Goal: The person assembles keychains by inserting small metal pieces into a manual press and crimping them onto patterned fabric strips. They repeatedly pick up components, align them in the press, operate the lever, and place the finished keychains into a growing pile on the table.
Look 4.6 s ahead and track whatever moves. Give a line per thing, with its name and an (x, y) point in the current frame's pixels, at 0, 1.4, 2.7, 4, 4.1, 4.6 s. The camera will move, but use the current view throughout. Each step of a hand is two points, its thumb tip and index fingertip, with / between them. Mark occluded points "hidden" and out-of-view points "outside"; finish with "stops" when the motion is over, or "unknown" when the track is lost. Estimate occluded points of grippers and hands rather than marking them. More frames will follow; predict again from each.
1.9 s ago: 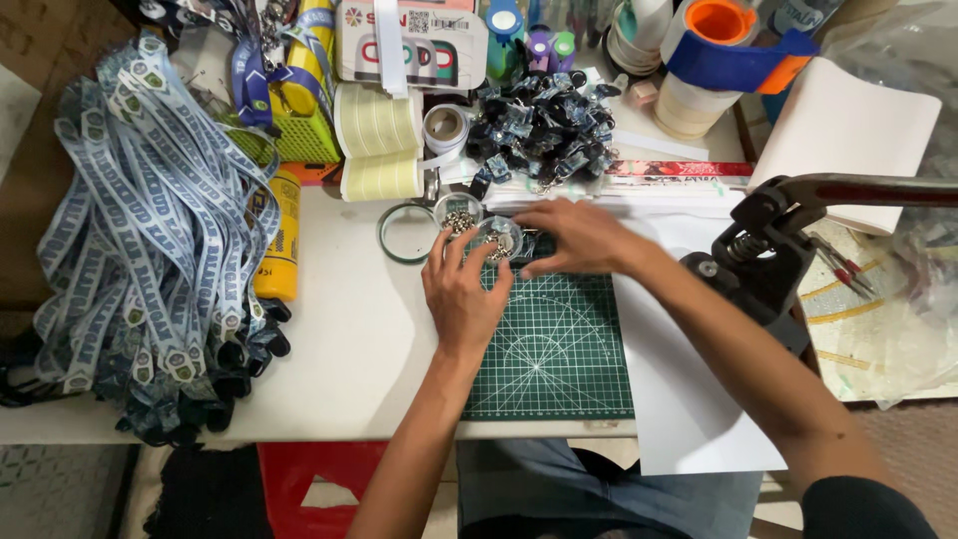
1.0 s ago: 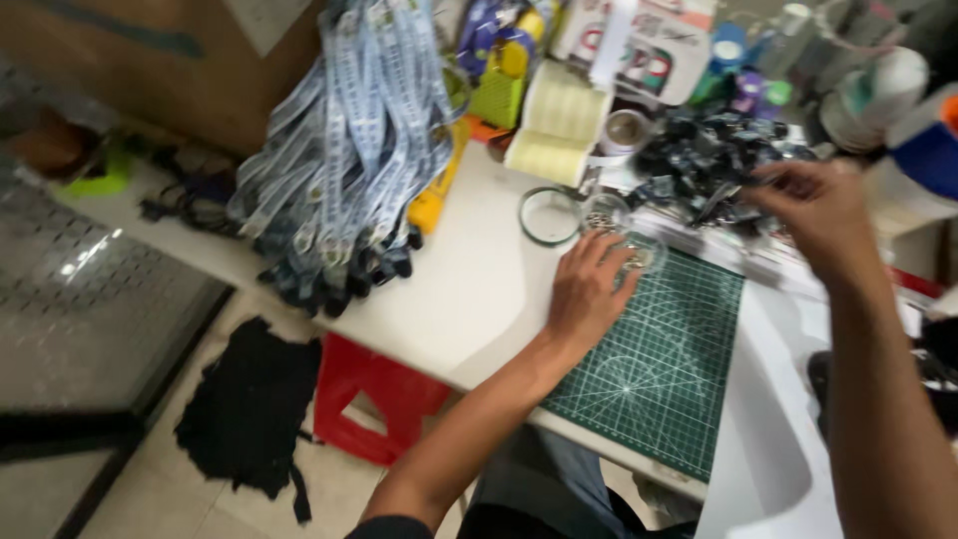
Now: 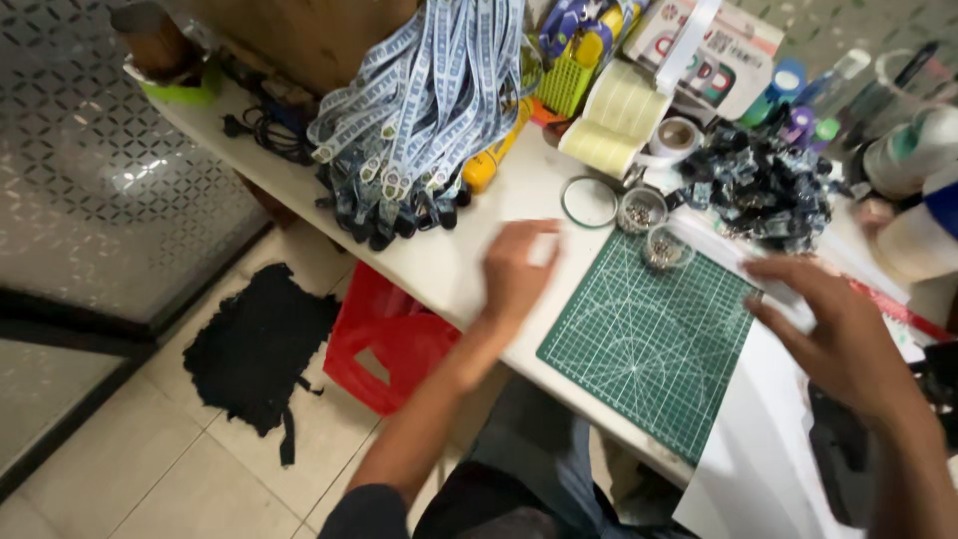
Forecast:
blue patterned lanyard with black buckle: hidden (555, 95) (586, 329) (574, 332) stops
left hand: (554, 242)/(552, 229) outside (617, 303)/(617, 296) (632, 315)/(633, 309) (633, 315)/(635, 310) (642, 323)/(644, 317)
right hand: (758, 315)/(753, 276) (686, 322)/(681, 313) (683, 296)/(671, 296) (671, 326)/(664, 317) (671, 328)/(663, 318) (657, 334)/(659, 331)

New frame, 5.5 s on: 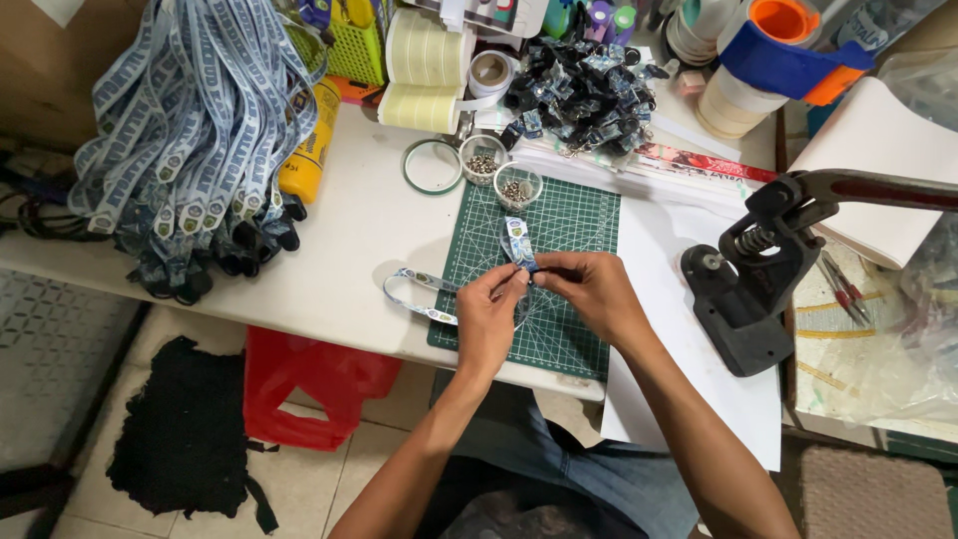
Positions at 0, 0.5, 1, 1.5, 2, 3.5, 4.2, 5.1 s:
blue patterned lanyard with black buckle: (464, 295) (465, 296) (458, 293) (458, 294) (438, 292) (396, 335) (464, 246) (509, 268)
left hand: (523, 274)/(524, 266) (524, 274)/(526, 268) (527, 276)/(525, 265) (530, 275)/(526, 268) (526, 277)/(525, 258) (452, 237)/(451, 229) (459, 242)/(458, 234) (511, 261)/(507, 249)
right hand: (538, 280)/(532, 261) (537, 281)/(534, 263) (539, 280)/(539, 267) (541, 278)/(544, 272) (543, 298)/(542, 282) (494, 152)/(494, 149) (512, 211)/(508, 205) (529, 264)/(523, 257)

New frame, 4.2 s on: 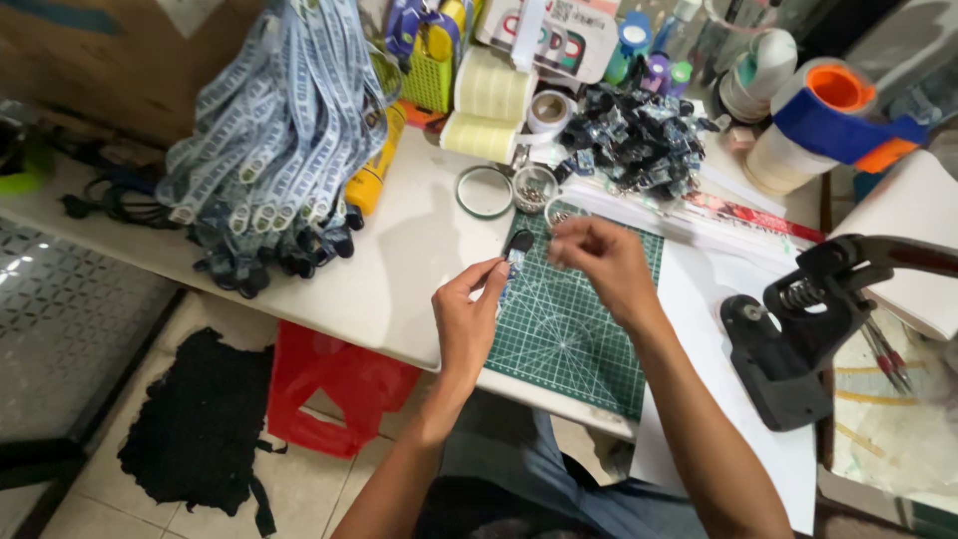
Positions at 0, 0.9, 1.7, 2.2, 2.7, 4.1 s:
blue patterned lanyard with black buckle: (509, 273) (551, 299) (561, 308) (587, 344) (621, 365) (603, 374)
left hand: (506, 269)/(504, 261) (556, 293)/(553, 281) (564, 303)/(563, 293) (588, 336)/(585, 333) (646, 378)/(637, 371) (730, 305)/(726, 301)
right hand: (559, 244)/(554, 237) (570, 297)/(564, 290) (572, 305)/(563, 289) (594, 347)/(586, 336) (650, 385)/(633, 382) (769, 312)/(768, 305)

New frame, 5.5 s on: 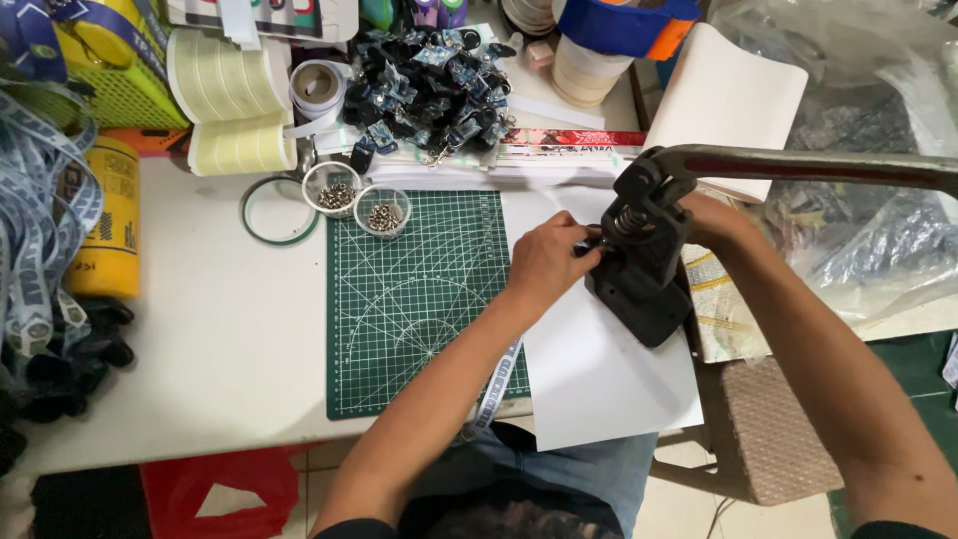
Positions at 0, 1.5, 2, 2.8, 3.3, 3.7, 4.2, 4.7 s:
blue patterned lanyard with black buckle: (504, 364) (510, 366) (510, 361) (503, 376) (516, 318) (516, 318) (516, 318) (489, 348)
black manual press with long lever: (648, 214) (648, 214) (648, 214) (659, 222) (671, 207) (645, 218) (642, 205) (644, 202)
left hand: (599, 253)/(595, 237) (608, 253)/(601, 236) (605, 254)/(604, 236) (598, 258)/(598, 239) (693, 270)/(677, 235) (874, 408)/(901, 317) (823, 330)/(856, 277) (578, 235)/(570, 213)
right hand: (633, 216)/(633, 221) (643, 185)/(640, 185) (656, 210)/(655, 210) (831, 257)/(818, 275) (777, 252)/(807, 247) (759, 323)/(778, 315) (758, 273)/(771, 286) (755, 78)/(789, 60)

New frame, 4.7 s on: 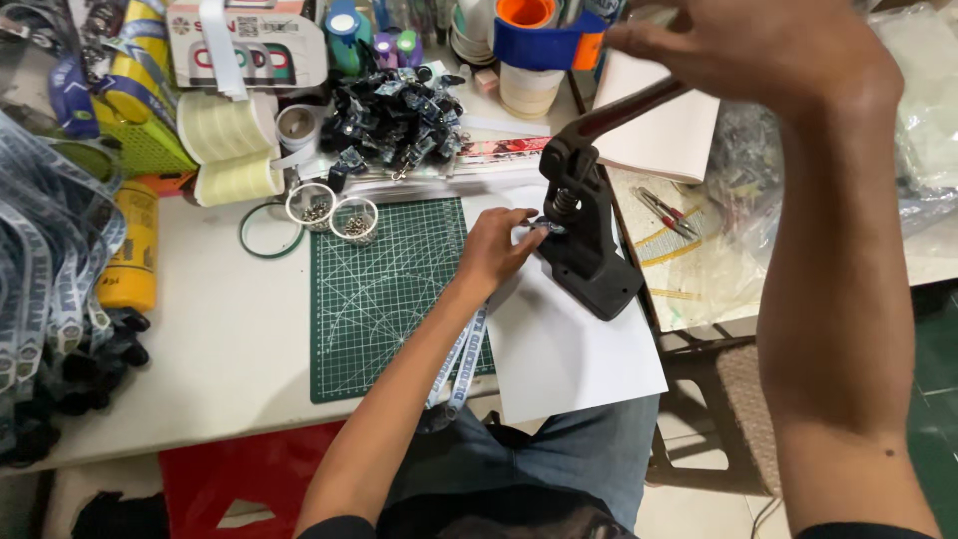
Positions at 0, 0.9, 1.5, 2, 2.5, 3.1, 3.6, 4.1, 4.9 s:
blue patterned lanyard with black buckle: (469, 344) (428, 356) (392, 377) (305, 314) (295, 251) (235, 280) (222, 285) stops
blue patterned lanyard with black buckle: hidden hidden hidden hidden hidden hidden hidden (76, 396) outside
left hand: (541, 232)/(533, 214) (453, 238)/(455, 237) (447, 275)/(448, 272) (235, 379)/(257, 356) (214, 250)/(226, 239) (32, 293)/(16, 277) (62, 372)/(48, 384) (116, 384)/(98, 384) outside
right hand: (625, 62)/(660, 45) (589, 151)/(594, 122) (464, 285)/(466, 272) (491, 243)/(498, 243) (459, 225)/(466, 213) (429, 224)/(433, 208) (380, 215)/(377, 218) (377, 214)/(374, 217) (352, 191)/(362, 191)

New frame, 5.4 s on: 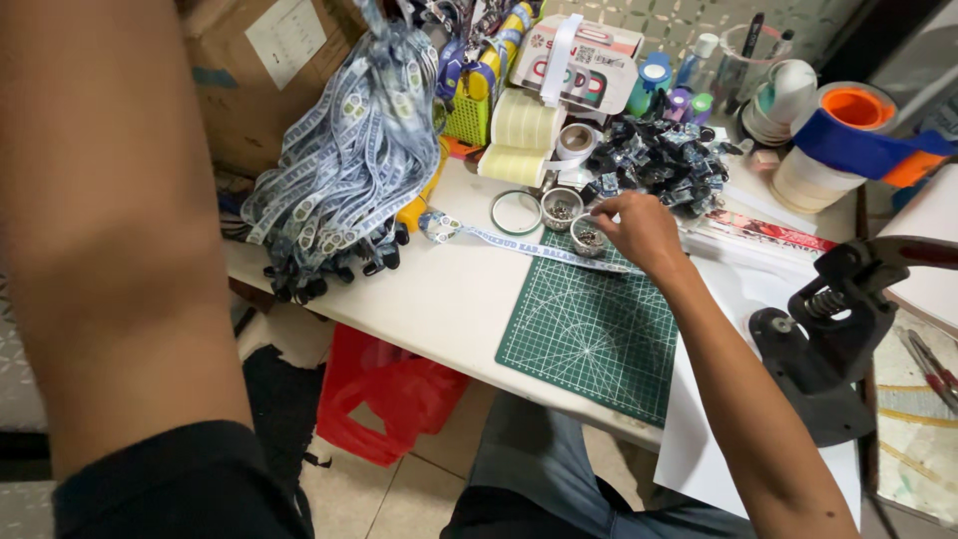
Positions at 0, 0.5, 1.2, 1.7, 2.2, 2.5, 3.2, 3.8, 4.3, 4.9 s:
blue patterned lanyard with black buckle: (427, 73) (527, 86) (593, 308) (592, 330) (594, 338) (592, 341) (593, 342) (592, 343) (554, 328) (554, 330)
right hand: (594, 219)/(595, 213) (626, 228)/(614, 220) (668, 280)/(662, 269) (653, 289)/(647, 280) (638, 297)/(638, 290) (628, 305)/(628, 292) (628, 309)/(632, 291) (624, 312)/(620, 302) (606, 335)/(605, 334) (566, 313)/(570, 311)

